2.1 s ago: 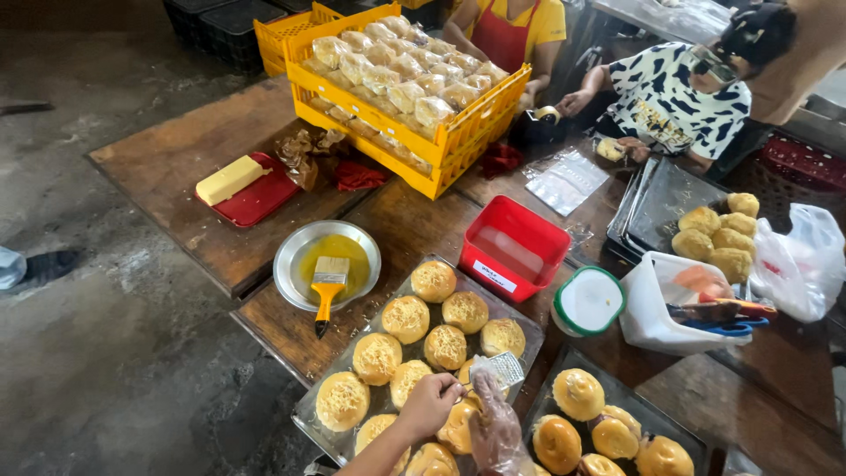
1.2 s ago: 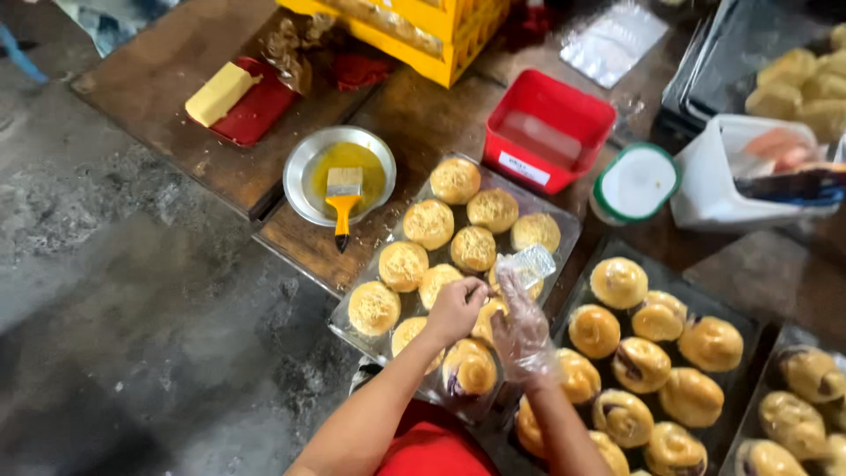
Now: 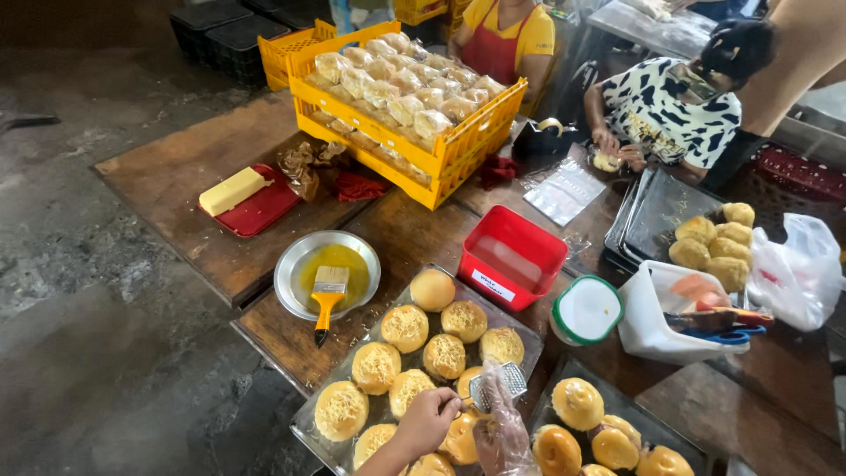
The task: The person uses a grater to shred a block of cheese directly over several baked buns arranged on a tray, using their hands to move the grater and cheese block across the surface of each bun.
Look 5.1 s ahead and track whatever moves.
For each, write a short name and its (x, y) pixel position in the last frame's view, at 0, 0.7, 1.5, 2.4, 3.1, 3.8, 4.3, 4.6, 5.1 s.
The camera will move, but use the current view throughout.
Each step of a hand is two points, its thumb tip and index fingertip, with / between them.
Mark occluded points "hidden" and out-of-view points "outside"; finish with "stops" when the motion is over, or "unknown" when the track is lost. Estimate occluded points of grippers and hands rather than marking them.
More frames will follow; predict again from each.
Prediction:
small metal hand grater: (498, 385) (493, 394) (491, 390) (490, 388) (483, 401) (485, 399) (482, 392) stops
right hand: (487, 424)/(492, 375) (494, 427)/(485, 386) (488, 418)/(496, 378) (476, 427)/(492, 385) (503, 429)/(500, 382) (504, 420)/(500, 371) (496, 427)/(494, 379) (493, 434)/(488, 395) (500, 430)/(494, 387)

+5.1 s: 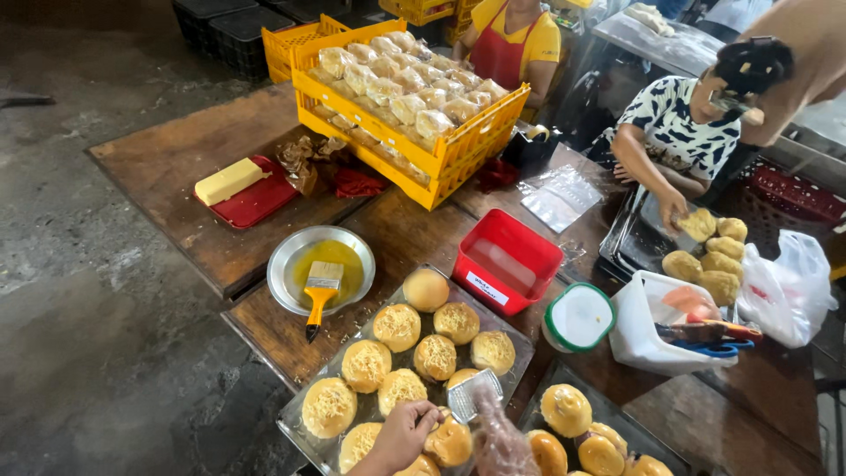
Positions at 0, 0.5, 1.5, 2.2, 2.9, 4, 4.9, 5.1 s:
small metal hand grater: (475, 394) (478, 393) (485, 388) (497, 372) (478, 360) (448, 342) (447, 344) (446, 360)
small piece of cheese: hidden hidden hidden hidden hidden (479, 356) (497, 380) (490, 381)
left hand: (438, 413)/(440, 423) (440, 409)/(442, 417) (445, 405)/(446, 411) (455, 388)/(451, 391) (441, 374)/(442, 381) (414, 370)/(418, 375) (412, 373)/(415, 377) (417, 383)/(415, 388)
right hand: (486, 434)/(483, 390) (494, 418)/(497, 372) (479, 433)/(491, 375) (479, 417)/(494, 366) (497, 402)/(513, 365) (487, 413)/(463, 396) (496, 378)/(489, 368) (502, 375)/(504, 357)

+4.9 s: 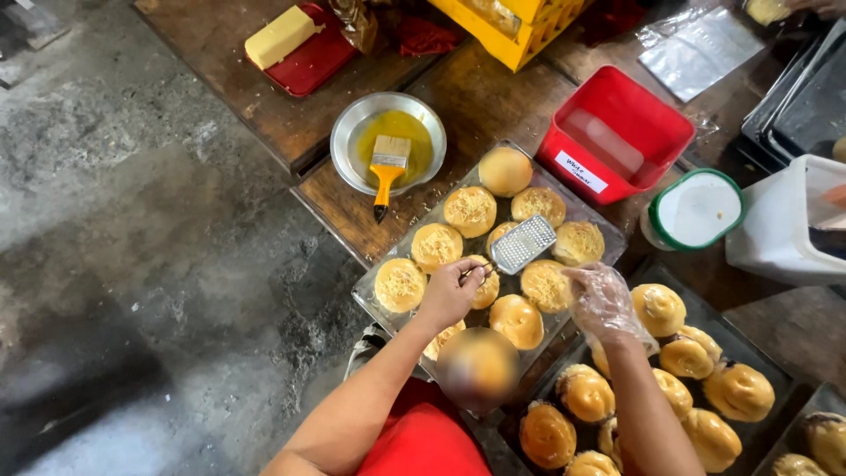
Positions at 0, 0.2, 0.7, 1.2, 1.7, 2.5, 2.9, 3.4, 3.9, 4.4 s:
small metal hand grater: (524, 245) (520, 261) (543, 285) (561, 270) (572, 264) (566, 277) (562, 279) (542, 290) (531, 264) (522, 323)
small piece of cheese: (576, 284) (569, 286) (552, 289) (575, 275) (592, 260) (597, 273) (599, 279) (572, 304) (592, 320) (527, 336)
left hand: (481, 272)/(484, 275) (486, 282)/(483, 285) (516, 296)/(511, 297) (533, 281)/(527, 283) (542, 274)/(539, 275) (534, 274)/(527, 278) (530, 282)/(526, 288) (507, 287)/(501, 291) (487, 288)/(486, 289) (489, 352)/(491, 349)
right hand: (575, 283)/(569, 272) (583, 280)/(590, 262) (544, 293)/(557, 269) (570, 285)/(580, 264) (579, 269)/(591, 246) (579, 283)/(594, 266) (579, 282)/(599, 267) (568, 291)/(578, 278) (574, 338)/(585, 320) (518, 350)/(528, 326)

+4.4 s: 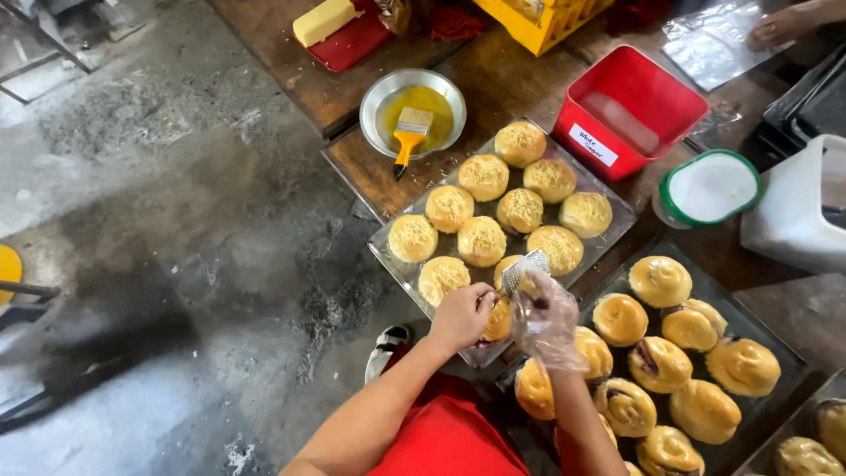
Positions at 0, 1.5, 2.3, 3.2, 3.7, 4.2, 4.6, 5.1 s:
small piece of cheese: (529, 282) (526, 280) (527, 266) (558, 252) (538, 264) (533, 271) (529, 277) (547, 273)
right hand: (520, 295)/(531, 272) (515, 280)/(526, 267) (503, 282)/(519, 270) (556, 263)/(561, 249) (536, 274)/(544, 259) (545, 282)/(554, 257) (533, 281)/(536, 269) (538, 287)/(542, 277)

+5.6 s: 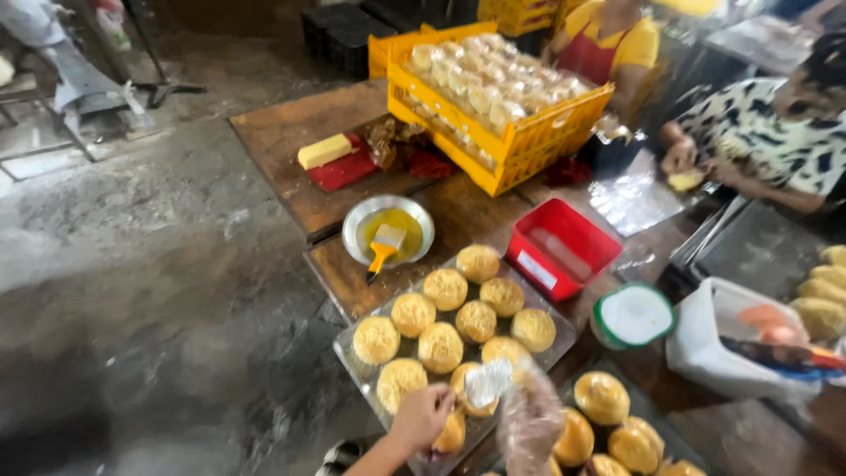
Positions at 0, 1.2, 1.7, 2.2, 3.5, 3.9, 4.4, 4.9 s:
small metal hand grater: (488, 381) (557, 385) (562, 388) (558, 389) (473, 382) (461, 403) (453, 421) (454, 414)
small piece of cheese: (516, 395) (534, 429) (539, 430) (536, 430) (484, 412) (480, 403) (486, 400) (479, 391)
left hand: (453, 391)/(454, 396) (455, 377)/(454, 375) (461, 376)/(460, 374) (458, 376)/(458, 378) (434, 400)/(438, 425) (429, 423)/(427, 428) (428, 436)/(425, 445) (430, 444)/(431, 447)
right hand: (512, 384)/(523, 368) (544, 411)/(544, 415) (550, 424)/(549, 415) (546, 416)/(543, 418) (479, 410)/(486, 394) (480, 413)/(485, 395) (477, 404)/(485, 387) (469, 401)/(474, 385)

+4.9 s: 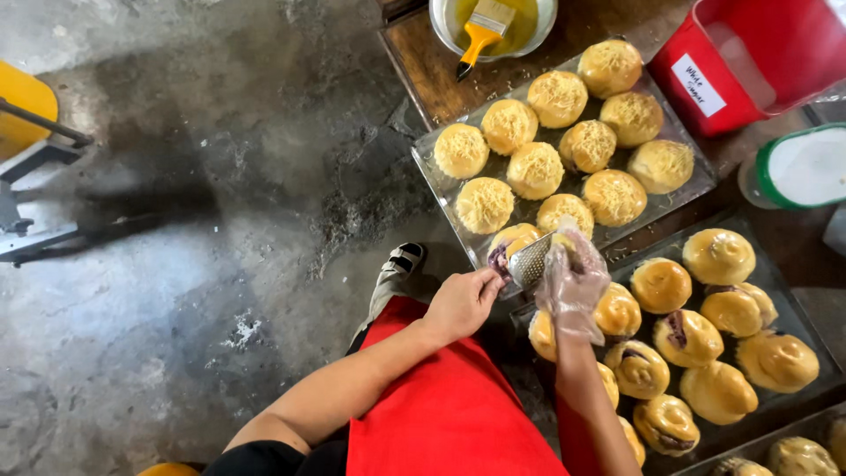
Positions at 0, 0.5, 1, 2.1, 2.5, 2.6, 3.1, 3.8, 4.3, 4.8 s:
small metal hand grater: (531, 260) (520, 256) (524, 250) (529, 255) (519, 259) (519, 262) (516, 268) (522, 262) (510, 264) (533, 246)
small piece of cheese: (563, 242) (542, 243) (529, 250) (560, 262) (539, 245) (541, 246) hidden hidden hidden (616, 253)
left hand: (499, 285)/(498, 287) (495, 282)/(493, 284) (494, 284)/(492, 287) (495, 283)/(492, 284) (491, 285)/(493, 284) (489, 283)/(492, 284) (489, 284)/(490, 287) (487, 282)/(488, 284) (488, 279)/(489, 278) (485, 270)/(484, 273)
right hand: (549, 250)/(559, 234) (540, 242)/(549, 230) (525, 260)/(531, 245) (541, 250)/(551, 246) (535, 255)/(536, 241) (539, 247)/(540, 235) (531, 254)/(534, 246) (540, 251)/(541, 244) (531, 256)/(529, 245) (626, 262)/(622, 242)

